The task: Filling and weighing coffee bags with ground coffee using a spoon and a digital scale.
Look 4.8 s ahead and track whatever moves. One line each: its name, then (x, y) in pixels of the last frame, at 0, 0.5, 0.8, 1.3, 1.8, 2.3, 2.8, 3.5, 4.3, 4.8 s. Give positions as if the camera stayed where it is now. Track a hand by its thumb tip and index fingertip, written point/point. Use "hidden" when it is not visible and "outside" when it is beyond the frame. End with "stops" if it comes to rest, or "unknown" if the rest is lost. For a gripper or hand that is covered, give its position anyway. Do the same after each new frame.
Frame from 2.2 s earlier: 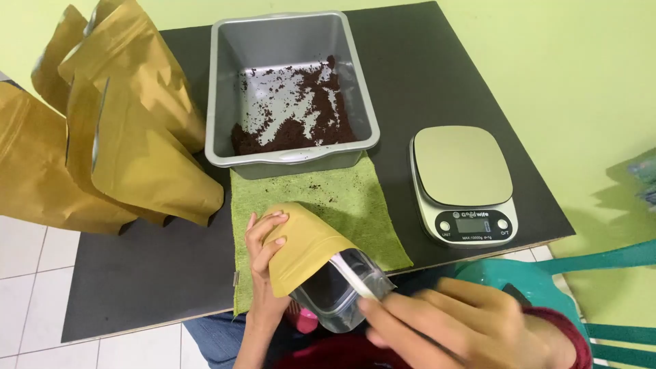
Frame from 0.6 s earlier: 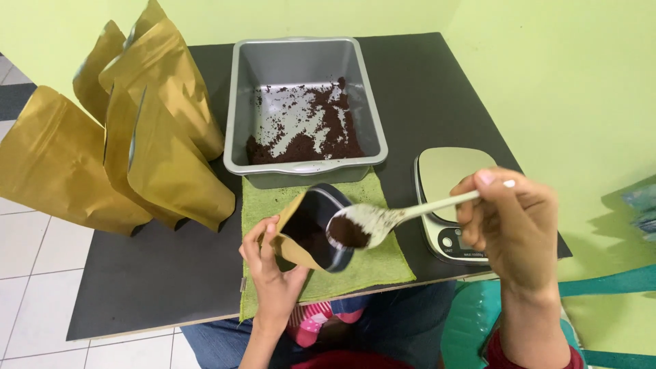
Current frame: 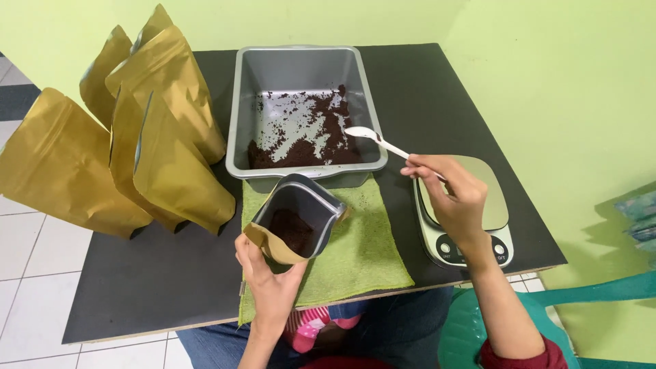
white plastic spoon: (390, 148) (354, 159) stops
gold stand-up coffee pouch: (294, 223) (313, 294) (336, 267) (339, 211) (373, 256) (361, 227) (527, 150) (508, 144) stops
left hand: (302, 252)/(263, 232) (273, 278)/(279, 251) (335, 257)/(317, 231) (300, 236)/(309, 243) (297, 260)/(320, 229) (321, 257)/(328, 248) (304, 240)/(314, 227) (307, 238)/(315, 227) (298, 234)/(305, 227) (299, 232)/(306, 226)
right hand: (420, 168)/(413, 160) (413, 181)/(408, 164) (385, 248)/(371, 234) (370, 228)/(367, 228) (388, 241)/(387, 243) (385, 253)/(380, 253) (525, 185)/(526, 220) (378, 272)/(374, 276) (378, 260)/(383, 275) (382, 261)/(381, 270)

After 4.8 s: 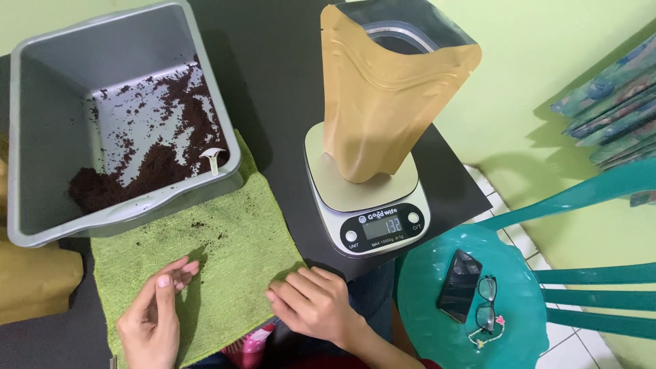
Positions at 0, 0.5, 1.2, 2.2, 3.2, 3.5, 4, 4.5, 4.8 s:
gold stand-up coffee pouch: (387, 94) (387, 94) (387, 94) (200, 239) (175, 268) (173, 277) (173, 278) (163, 303) (161, 306)
left hand: (168, 277)/(184, 261) (170, 276)/(186, 260) (184, 279)/(199, 260) (70, 340)/(122, 310) (189, 334)/(174, 293) (183, 319)/(181, 302) (166, 307)/(171, 286) (153, 333)/(146, 303) (146, 310)/(153, 288)
right hand: (270, 288)/(278, 293) (273, 285)/(281, 292) (397, 188)/(436, 166) (222, 264)/(242, 293) (200, 318)/(220, 290) (193, 302)/(200, 281) (182, 315)/(182, 273) (182, 287)/(196, 294) (174, 292)/(187, 290)

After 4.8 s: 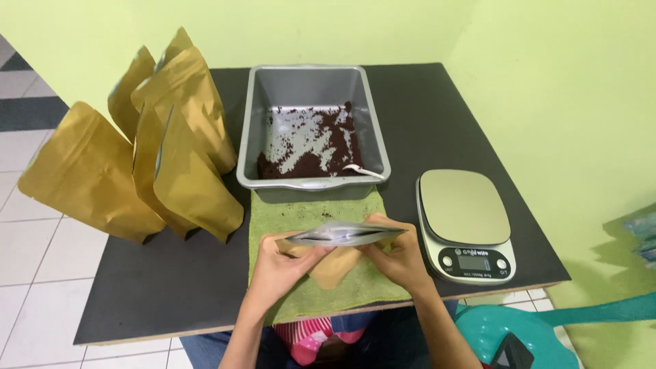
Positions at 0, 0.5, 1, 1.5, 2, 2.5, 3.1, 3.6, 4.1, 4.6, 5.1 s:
gold stand-up coffee pouch: (336, 249) (336, 249) (340, 250) (338, 248) (336, 245) (335, 248) (337, 247) (336, 245) (68, 323) (115, 252) (102, 255)
gold stand-up coffee pouch: (195, 179) (195, 179) (195, 179) (195, 179) (195, 179) (195, 179) (195, 179) (195, 179) (195, 179) (195, 179) (215, 182)
left hand: (332, 247)/(330, 237) (341, 237)/(340, 224) (343, 232)/(340, 224) (345, 227)/(339, 224) (331, 228)/(332, 225) (322, 232)/(322, 229) (310, 236)/(319, 222) (288, 230)/(309, 220) outside (62, 303)/(52, 273) (191, 303)/(149, 317)
right hand: (356, 240)/(357, 244) (351, 234)/(353, 225) (349, 230)/(356, 226) (353, 225)/(353, 224) (364, 218)/(362, 223) (372, 226)/(371, 224) (382, 223)/(375, 223) (389, 221)/(377, 221) (334, 223)/(311, 210) (273, 214)/(260, 198) (196, 195)/(200, 182)

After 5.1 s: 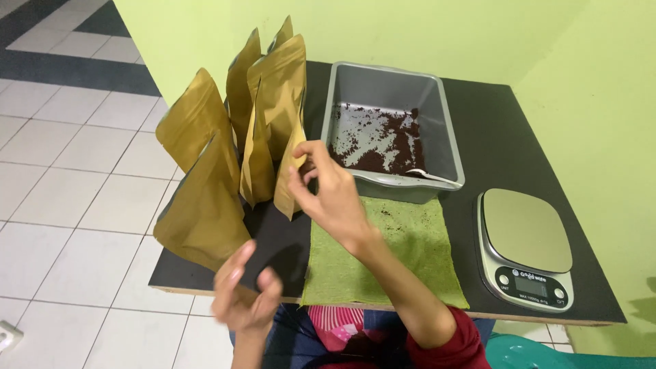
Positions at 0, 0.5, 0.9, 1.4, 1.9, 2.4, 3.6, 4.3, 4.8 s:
gold stand-up coffee pouch: (292, 164) (383, 240) (420, 234) (427, 238) (421, 234) (417, 240) (428, 241) (430, 252) (427, 257)
left hand: (264, 270)/(235, 273) (390, 297)/(333, 206) (423, 304)/(399, 205) (424, 257)/(423, 237) (427, 267)/(431, 241) (414, 267)/(416, 249) (421, 263)/(398, 244) (453, 324)/(403, 197) (430, 283)/(421, 218)
right hand: (289, 171)/(292, 160) (420, 285)/(468, 265) (458, 270)/(443, 222) (422, 246)/(440, 217) (428, 235)/(423, 226) (441, 226)/(425, 237) (457, 221)/(444, 237) (480, 240)/(452, 253) (531, 246)/(494, 255)

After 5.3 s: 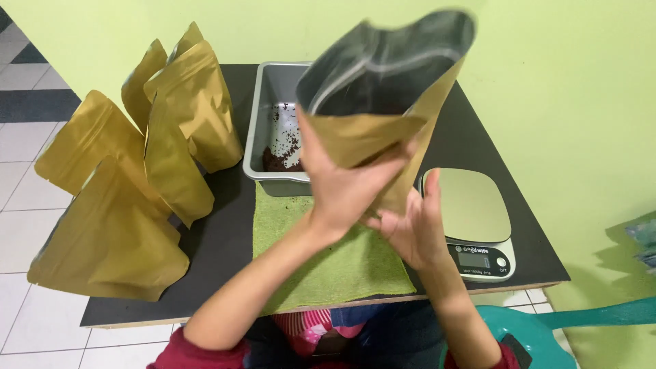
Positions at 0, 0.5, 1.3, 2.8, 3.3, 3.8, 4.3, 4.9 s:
gold stand-up coffee pouch: (384, 113) (430, 55) (374, 49) (358, 52) (354, 68) (365, 80) (361, 74) (359, 63)
left hand: (408, 153)/(316, 88) (340, 77)/(285, 2) (276, 124)/(256, 98) (272, 97)/(261, 59) (334, 98)/(278, 26) (344, 137)/(320, 62) (337, 125)/(322, 92) (338, 116)/(317, 86)
right hand: (435, 170)/(368, 162) (459, 83)/(425, 84) (408, 67)/(386, 82) (399, 67)/(381, 84) (398, 69)/(400, 68) (381, 61)/(402, 31) (370, 54)/(396, 18) (373, 44)/(410, 3)

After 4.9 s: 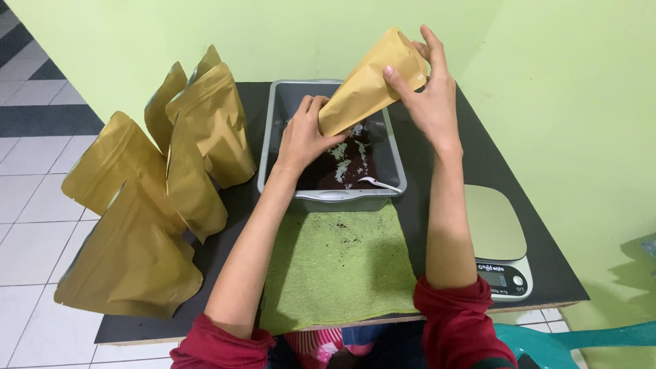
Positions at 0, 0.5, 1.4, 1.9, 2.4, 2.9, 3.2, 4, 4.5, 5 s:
gold stand-up coffee pouch: (371, 84) (369, 77) (375, 70) (383, 72) (363, 81) (385, 85) (395, 84) (398, 83) (400, 83) (405, 82)
left hand: (349, 134)/(329, 105) (350, 128)/(327, 96) (360, 128)/(334, 85) (309, 133)/(308, 139) (357, 141)/(340, 103) (352, 131)/(330, 97) (327, 115)/(323, 102) (304, 133)/(303, 139) (301, 133)/(302, 135) (299, 143)/(305, 135)
right hand: (387, 67)/(422, 27) (385, 65)/(426, 19) (366, 83)/(392, 42) (367, 79)/(407, 40) (352, 94)/(385, 46) (362, 82)/(403, 46) (384, 68)/(426, 48) (397, 60)/(429, 51) (392, 61)/(429, 53) (383, 60)/(443, 45)

